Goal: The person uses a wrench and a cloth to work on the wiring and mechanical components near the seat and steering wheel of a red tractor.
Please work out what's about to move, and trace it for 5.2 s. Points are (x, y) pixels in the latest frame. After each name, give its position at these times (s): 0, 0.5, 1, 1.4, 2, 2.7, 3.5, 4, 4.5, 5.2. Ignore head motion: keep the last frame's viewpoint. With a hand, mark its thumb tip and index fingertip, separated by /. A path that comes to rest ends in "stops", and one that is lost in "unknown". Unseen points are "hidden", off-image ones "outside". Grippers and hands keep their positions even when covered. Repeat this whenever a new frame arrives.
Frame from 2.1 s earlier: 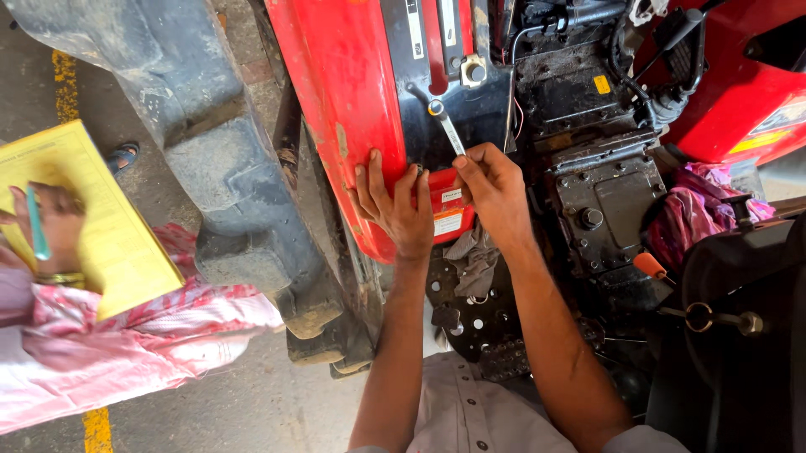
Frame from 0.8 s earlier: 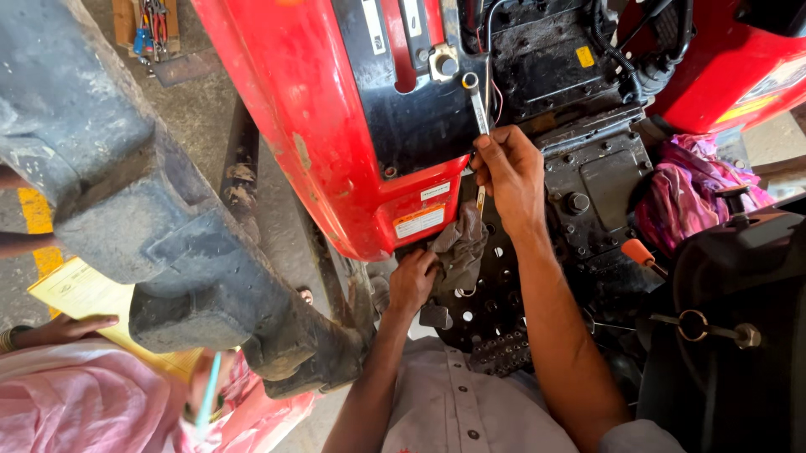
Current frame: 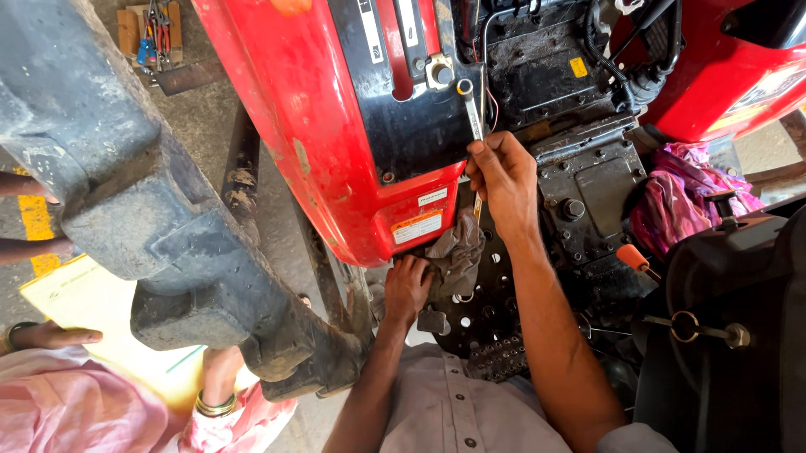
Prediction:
small silver ring wrench: (477, 135) (522, 133) (524, 150) (509, 149) (514, 147) (556, 82) (498, 9) (499, 29) (499, 28) (493, 27)
grey cloth rag: (456, 258) (467, 266) (566, 305) (587, 294) (579, 263) (488, 264) stops
left hand: (432, 276)/(426, 266) (446, 270)/(442, 261) (540, 296)/(528, 286) (587, 310)/(583, 284) (569, 266)/(570, 248) (452, 108)/(464, 109) outside outside outside outside
right hand: (478, 145)/(473, 154) (520, 144)/(514, 155) (523, 156)/(517, 162) (512, 153)/(513, 158) (516, 160)/(519, 164) (542, 93)/(541, 99) outside (489, 12)/(471, 12) (486, 16)/(469, 14) (479, 19)/(465, 14)

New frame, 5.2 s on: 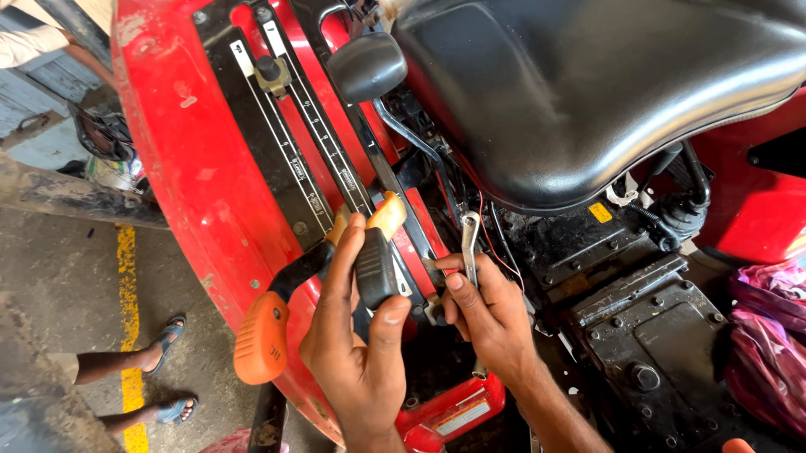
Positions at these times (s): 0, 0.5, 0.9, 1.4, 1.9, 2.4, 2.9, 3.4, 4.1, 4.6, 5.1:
small silver ring wrench: (472, 277) (473, 277) (472, 279) (485, 302) (458, 397) outside (430, 399) (461, 381) (479, 415) (557, 422) outside
control lever with black knob: (375, 266) (377, 262) (369, 267) (376, 260) (363, 248) (363, 248) (363, 248) (363, 248) (363, 248) (346, 227) (336, 226)
control lever with orange knob: (262, 338) (262, 338) (262, 338) (262, 338) (262, 338) (244, 329) (228, 365) (142, 378) outside hidden hidden
left hand: (397, 290)/(349, 232) (392, 290)/(359, 232) (386, 297)/(351, 234) (398, 279)/(346, 225) (362, 353)/(301, 287) (255, 362)/(237, 331) (216, 378)/(198, 332) (65, 414)/(35, 357) outside (255, 276)/(231, 250) (270, 245)/(270, 234)
right hand: (454, 276)/(441, 265) (457, 276)/(439, 266) (456, 278)/(440, 265) (487, 287)/(459, 283) (458, 383)/(440, 382) (389, 416)/(373, 406) (424, 382)/(402, 372) (457, 370)/(435, 354) (473, 391)/(446, 374) (554, 390)/(529, 368) (565, 399)/(546, 379)

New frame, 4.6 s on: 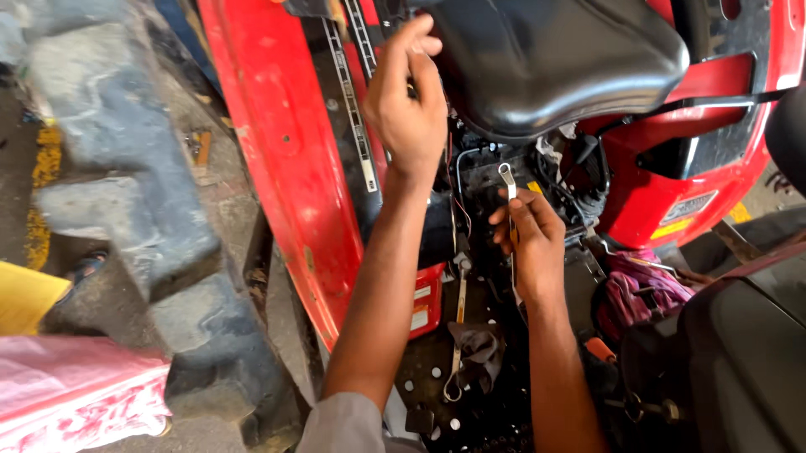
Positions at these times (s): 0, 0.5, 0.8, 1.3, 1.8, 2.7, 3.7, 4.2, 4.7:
small silver ring wrench: (513, 224) (512, 268) (503, 250) (476, 231) (488, 245) hidden hidden hidden hidden
control lever with black knob: (413, 86) (425, 80) (433, 76) stops
left hand: (411, 50)/(418, 23) (412, 45)/(407, 45) (388, 160)/(390, 148) (402, 185)/(397, 179) (401, 178)/(395, 172) (412, 162)/(412, 155) (502, 218)/(500, 213) unknown
right hand: (516, 200)/(501, 194) (513, 232)/(503, 225) (500, 223)/(488, 218) (474, 221)/(464, 213) (487, 223)/(477, 214) (468, 227)/(462, 219) (497, 254)/(495, 259) (543, 251)/(545, 248) (540, 245)/(533, 245)

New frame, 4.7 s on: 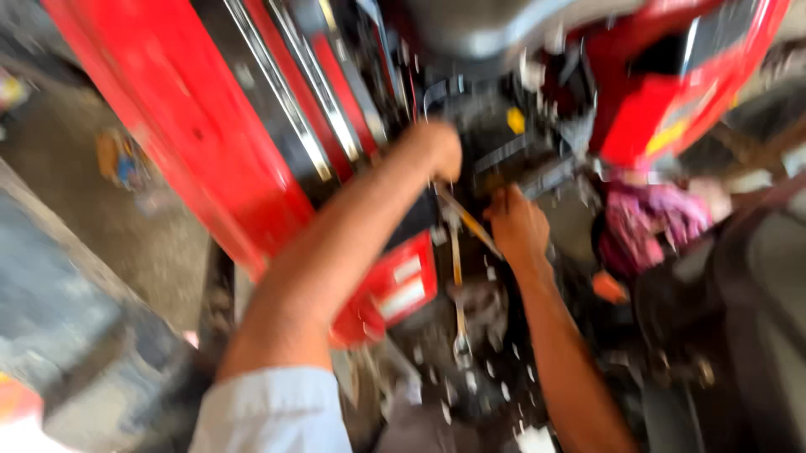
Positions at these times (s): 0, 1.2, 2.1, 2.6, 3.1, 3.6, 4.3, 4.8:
small silver ring wrench: hidden (457, 212) (451, 201) (451, 203) (481, 232) (488, 229) (463, 222) (480, 216)
right hand: (505, 190)/(498, 190) (484, 192)/(481, 190) (458, 210)/(453, 202) (456, 210)/(450, 200) (451, 204)/(448, 190) (452, 202)/(449, 192) (450, 203)/(442, 186) (438, 195)/(432, 185)

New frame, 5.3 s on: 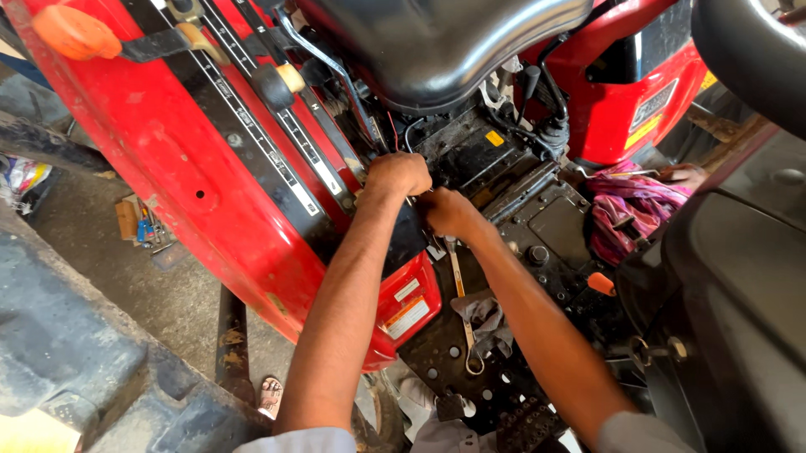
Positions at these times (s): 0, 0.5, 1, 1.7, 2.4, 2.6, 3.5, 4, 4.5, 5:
small silver ring wrench: (443, 209) (449, 234) (449, 220) (459, 243) (467, 232) (447, 238) (443, 220) (442, 242) (438, 212) (450, 240)

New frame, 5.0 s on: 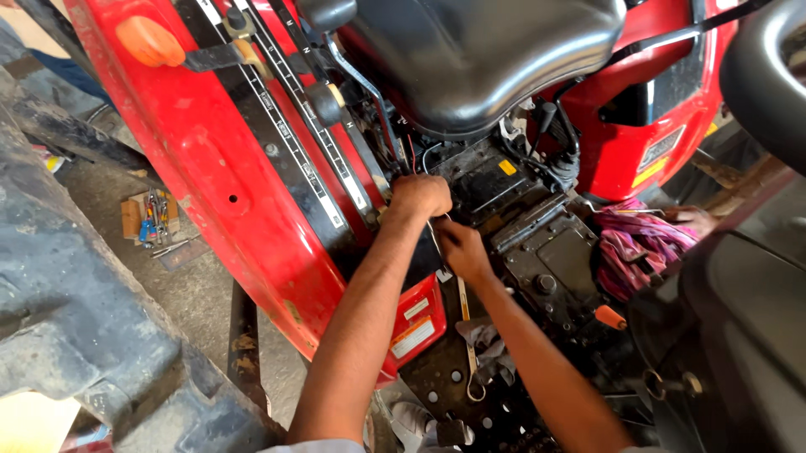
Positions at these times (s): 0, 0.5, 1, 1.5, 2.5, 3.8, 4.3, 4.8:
small silver ring wrench: (471, 258) (467, 256) (473, 261) (464, 262) (471, 262) (481, 254) (468, 256) (484, 248)
right hand: (442, 240)/(435, 228) (448, 243)/(443, 236) (444, 238)/(435, 224) (440, 245)/(432, 232) (444, 242)/(435, 234) (450, 238)/(437, 227) (467, 246)/(458, 230) (450, 232)/(441, 226)

